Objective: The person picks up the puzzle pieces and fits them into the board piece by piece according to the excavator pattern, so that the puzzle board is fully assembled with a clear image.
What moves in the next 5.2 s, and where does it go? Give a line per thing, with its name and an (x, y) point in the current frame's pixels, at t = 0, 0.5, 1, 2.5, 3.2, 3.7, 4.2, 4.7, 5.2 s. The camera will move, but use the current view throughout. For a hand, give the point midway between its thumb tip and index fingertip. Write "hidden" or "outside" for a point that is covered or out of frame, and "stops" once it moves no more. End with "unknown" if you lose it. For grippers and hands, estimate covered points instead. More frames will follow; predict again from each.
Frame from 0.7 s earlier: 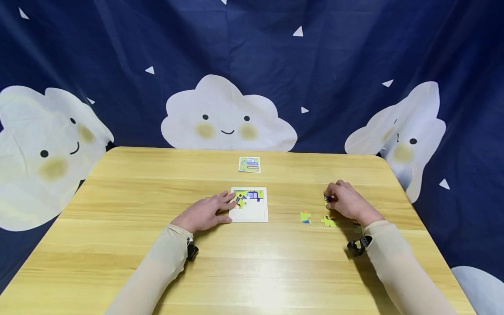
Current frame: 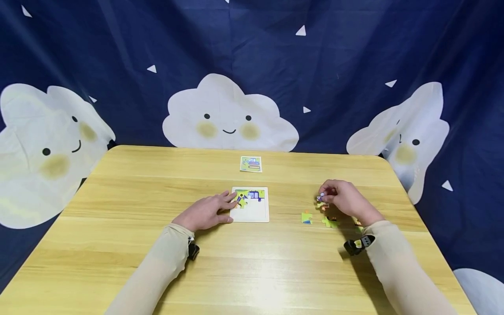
blue and red puzzle piece: (320, 201) (295, 198) (273, 196) (249, 202) stops
right hand: (321, 197) (294, 194) (272, 191) (246, 198) (249, 205) (250, 212) stops

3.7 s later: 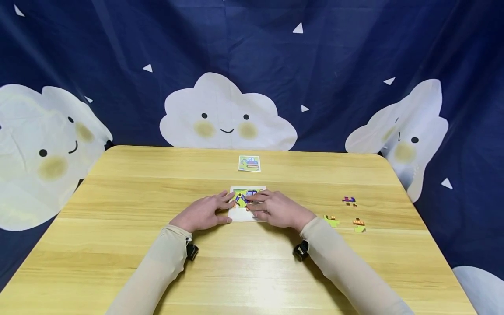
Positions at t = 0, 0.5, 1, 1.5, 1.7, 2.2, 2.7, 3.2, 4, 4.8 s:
green and blue corner puzzle piece: hidden hidden hidden hidden hidden hidden hidden hidden (305, 218) (281, 212)
right hand: (248, 212) (249, 213) (249, 213) (251, 214) (251, 213) (251, 213) (251, 214) (256, 208) (304, 219) (282, 209)

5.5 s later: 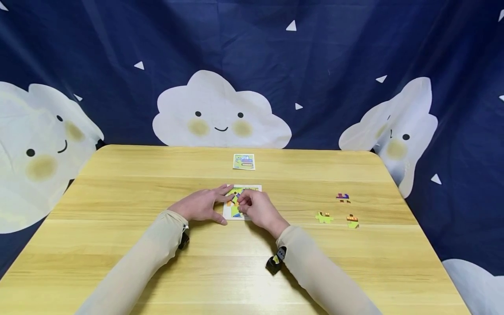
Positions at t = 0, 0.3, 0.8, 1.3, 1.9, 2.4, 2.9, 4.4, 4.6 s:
right hand: (236, 207) (234, 207) (233, 206) (235, 208) (238, 220) (234, 224) (234, 217) (237, 220) (237, 221)

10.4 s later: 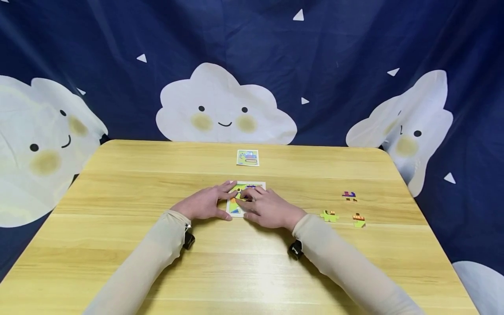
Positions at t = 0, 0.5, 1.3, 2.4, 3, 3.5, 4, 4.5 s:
right hand: (237, 209) (237, 209) (238, 212) (237, 217) (238, 219) (237, 220) (237, 219) (243, 216)

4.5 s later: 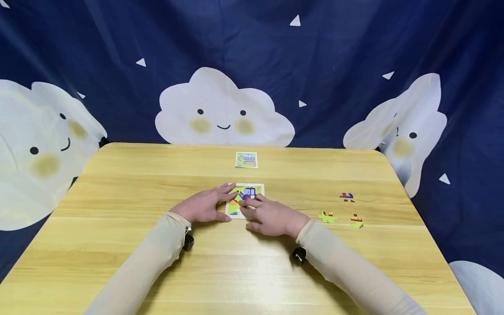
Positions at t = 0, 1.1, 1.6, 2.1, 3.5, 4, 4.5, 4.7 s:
green and orange edge puzzle piece: (328, 217) (325, 217) (326, 215) (306, 212) (245, 210) stops
right hand: (241, 218) (325, 215) (329, 217) (309, 210) (246, 207) (246, 207) (247, 215) (247, 217)

